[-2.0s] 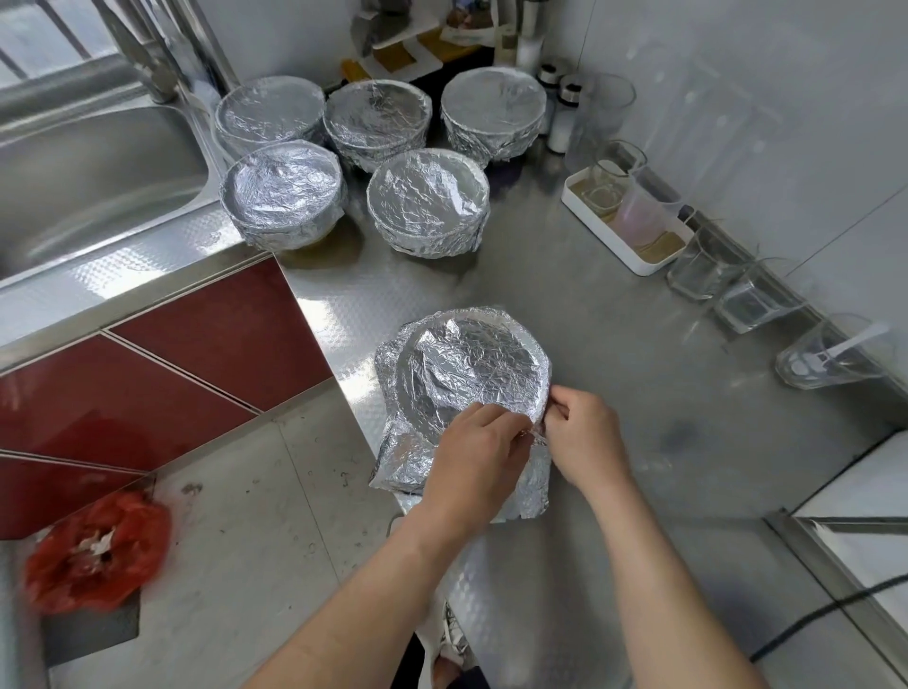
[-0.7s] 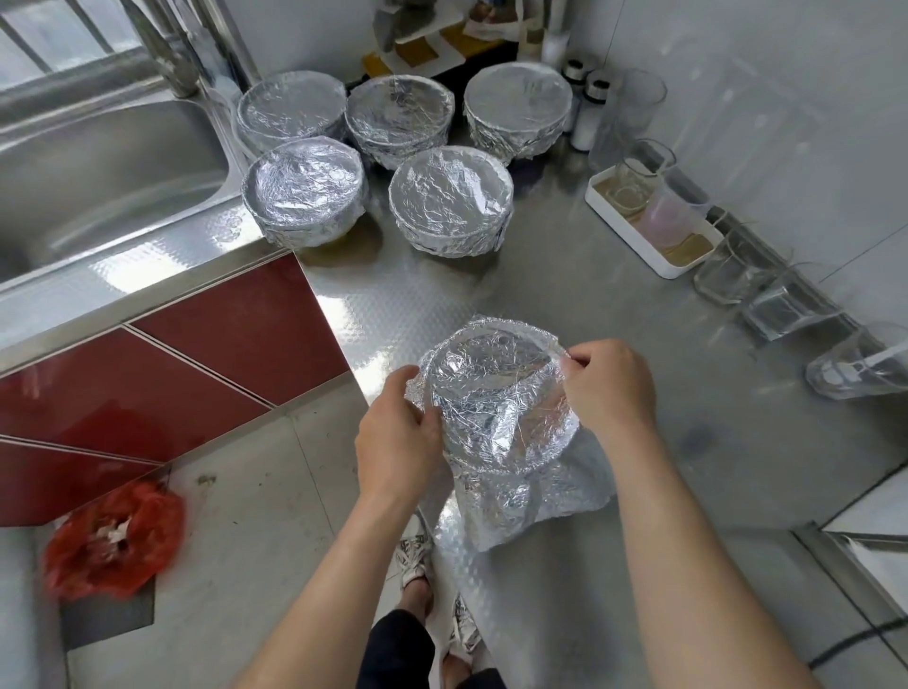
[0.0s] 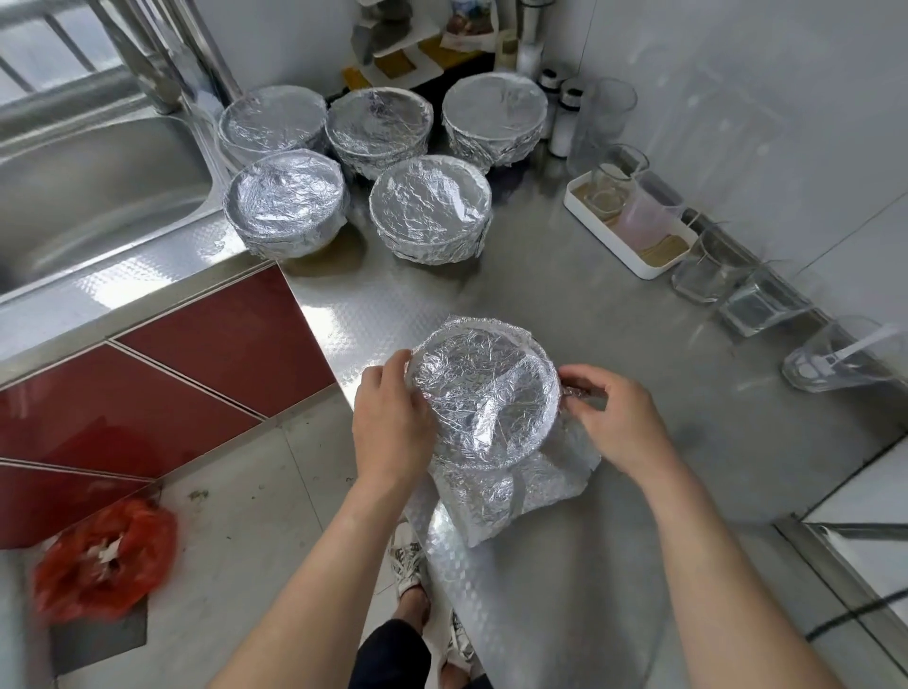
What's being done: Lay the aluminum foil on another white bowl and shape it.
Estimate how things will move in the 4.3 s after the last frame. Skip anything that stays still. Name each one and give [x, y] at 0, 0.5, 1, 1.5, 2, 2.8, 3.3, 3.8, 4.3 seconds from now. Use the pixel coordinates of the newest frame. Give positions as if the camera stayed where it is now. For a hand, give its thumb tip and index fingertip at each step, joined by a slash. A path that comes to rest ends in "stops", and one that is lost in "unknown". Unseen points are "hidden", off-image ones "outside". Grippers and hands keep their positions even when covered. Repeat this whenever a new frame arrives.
white bowl covered with crinkled foil: [484, 393] [481, 393] [486, 387] [489, 391] [489, 394] [474, 396] [471, 397] [459, 399] [452, 403]
left hand: [410, 390]/[404, 348] [401, 386]/[404, 350] [414, 387]/[413, 356] [415, 389]/[411, 354] [419, 395]/[420, 363] [401, 401]/[393, 363] [442, 322]/[441, 330] [409, 334]/[409, 329] [389, 366]/[386, 338]
right hand: [565, 400]/[550, 373] [561, 394]/[548, 387] [556, 366]/[548, 399] [560, 387]/[546, 364] [557, 363]/[562, 346] [553, 393]/[526, 373] [531, 367]/[531, 377] [528, 367]/[511, 357] [517, 394]/[505, 370]

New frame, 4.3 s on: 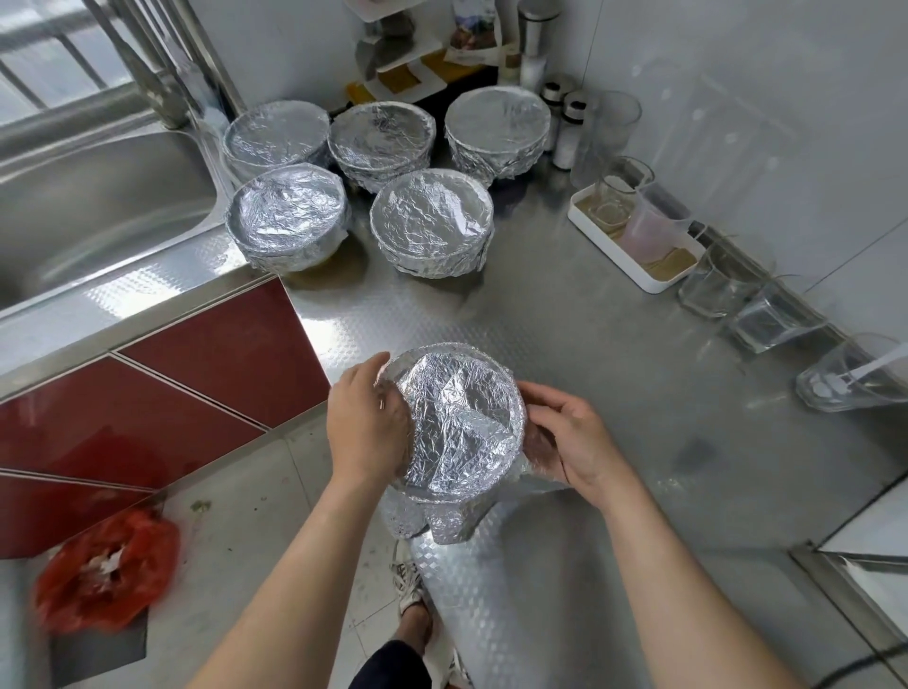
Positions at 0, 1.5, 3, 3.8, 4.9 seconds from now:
white bowl covered with crinkled foil: [451, 422] [459, 400] [470, 420] [453, 411] [433, 405]
left hand: [386, 384]/[384, 355] [416, 385]/[410, 352] [394, 422]/[395, 364] [467, 419]/[444, 367] [501, 448]/[497, 416]
right hand: [518, 413]/[506, 387] [520, 369]/[514, 368] [526, 396]/[517, 380] [487, 382]/[503, 343] [518, 423]/[503, 435]

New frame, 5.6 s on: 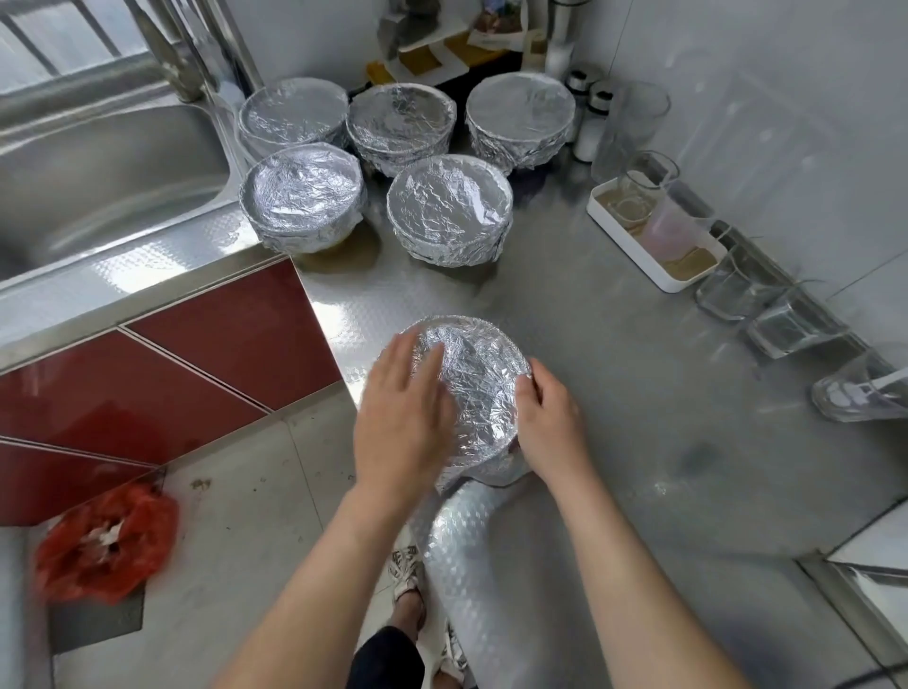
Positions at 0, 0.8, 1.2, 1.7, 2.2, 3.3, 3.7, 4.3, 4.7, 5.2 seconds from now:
white bowl covered with crinkled foil: [463, 393] [453, 400] [454, 407] [453, 410] [443, 407] [453, 402] [451, 415] [449, 418] [457, 427] [463, 430]
left hand: [442, 386]/[433, 350] [395, 359]/[376, 331] [389, 355]/[398, 389] [369, 391]/[380, 373] [529, 442]/[517, 397] [420, 370]/[408, 330] [393, 380]/[384, 348] [383, 369]/[398, 396] [412, 353]/[425, 349] [412, 355]/[420, 341]
right hand: [522, 375]/[521, 360] [513, 357]/[508, 341] [502, 349]/[495, 336] [527, 379]/[505, 372] [522, 425]/[519, 383] [505, 381]/[497, 401] [518, 370]/[508, 394] [488, 359]/[474, 364] [516, 369]/[523, 405] [494, 351]/[489, 332]

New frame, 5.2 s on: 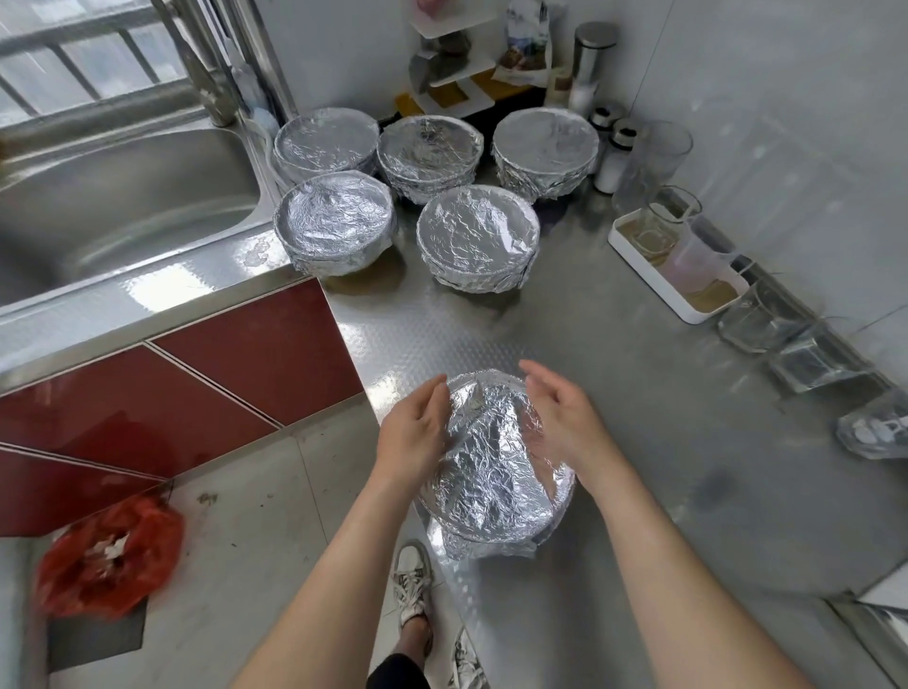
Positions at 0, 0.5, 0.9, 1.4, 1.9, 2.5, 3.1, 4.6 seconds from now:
white bowl covered with crinkled foil: [492, 457] [493, 463] [505, 465] [504, 455] [489, 440] [474, 434] [478, 434] [473, 420]
left hand: [445, 382]/[452, 368] [449, 390]/[432, 372] [439, 405]/[439, 447] [449, 383]/[448, 370] [419, 397]/[431, 421] [402, 402]/[420, 417] [401, 398]/[417, 397] [391, 398]/[412, 410]
right hand: [524, 380]/[518, 360] [514, 375]/[515, 363] [530, 380]/[529, 407] [575, 418]/[576, 435] [580, 417]/[576, 386] [528, 396]/[525, 381] [560, 387]/[545, 373] [556, 402]/[521, 406]

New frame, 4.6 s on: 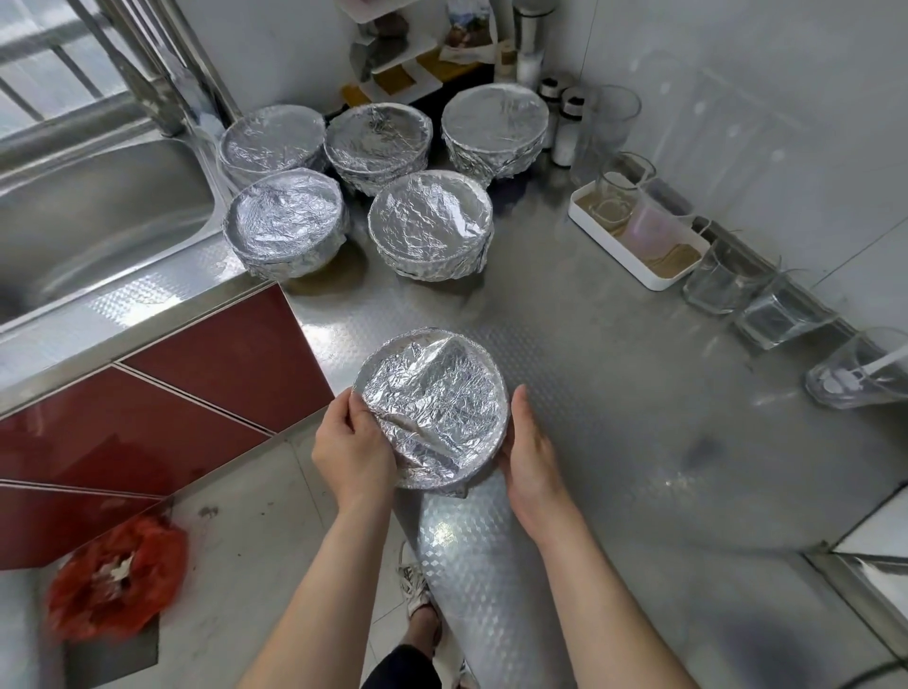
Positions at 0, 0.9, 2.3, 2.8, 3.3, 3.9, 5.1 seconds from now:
white bowl covered with crinkled foil: [431, 409] [444, 432] [453, 431] [462, 428] [484, 428] [483, 431] [562, 262]
left hand: [348, 395]/[371, 405] [358, 419]/[369, 402] [392, 383]/[394, 370] [396, 383]/[419, 401] [402, 406]/[387, 382] [401, 405]/[422, 438] [505, 261]/[498, 266]
right hand: [511, 382]/[485, 390] [525, 351]/[516, 352] [505, 389]/[509, 365] [509, 371]/[490, 389] [575, 340]/[574, 337] [558, 390]/[542, 398] [634, 244]/[599, 257]

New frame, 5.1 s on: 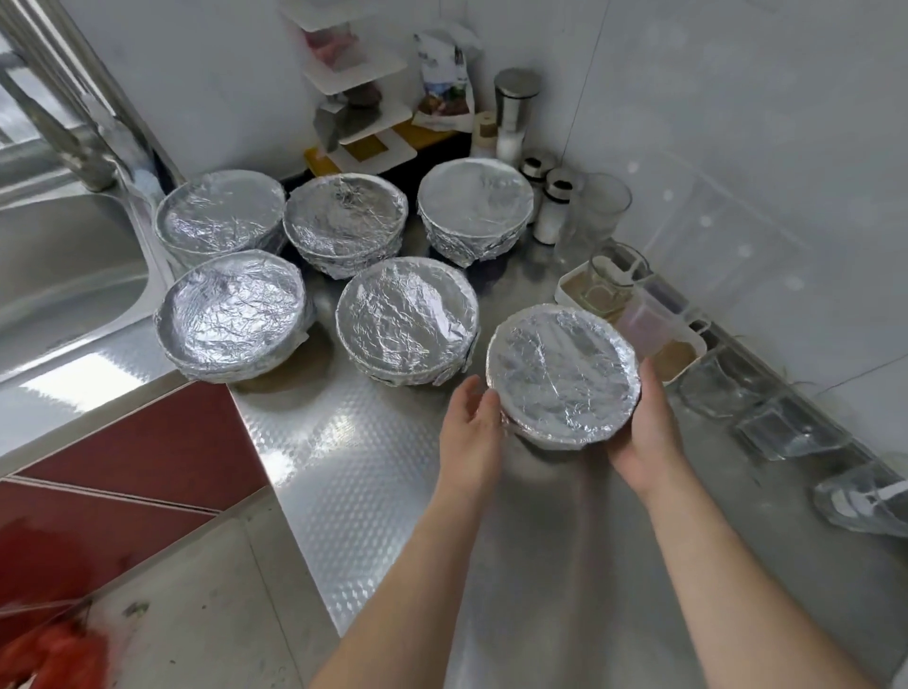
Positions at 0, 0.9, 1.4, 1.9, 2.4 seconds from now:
white bowl covered with crinkled foil: [562, 375] [551, 341] [516, 300] stops
foil-covered bowl: [407, 320] [389, 325] [377, 315] stops
left hand: [502, 382]/[489, 373] [343, 353]/[353, 340] [333, 349]/[337, 337] [239, 376]/[218, 381] [214, 359]/[208, 340]
right hand: [639, 354]/[597, 359] [604, 349]/[588, 349] [561, 308]/[548, 313] [494, 334]/[519, 298] [390, 358]/[400, 344]

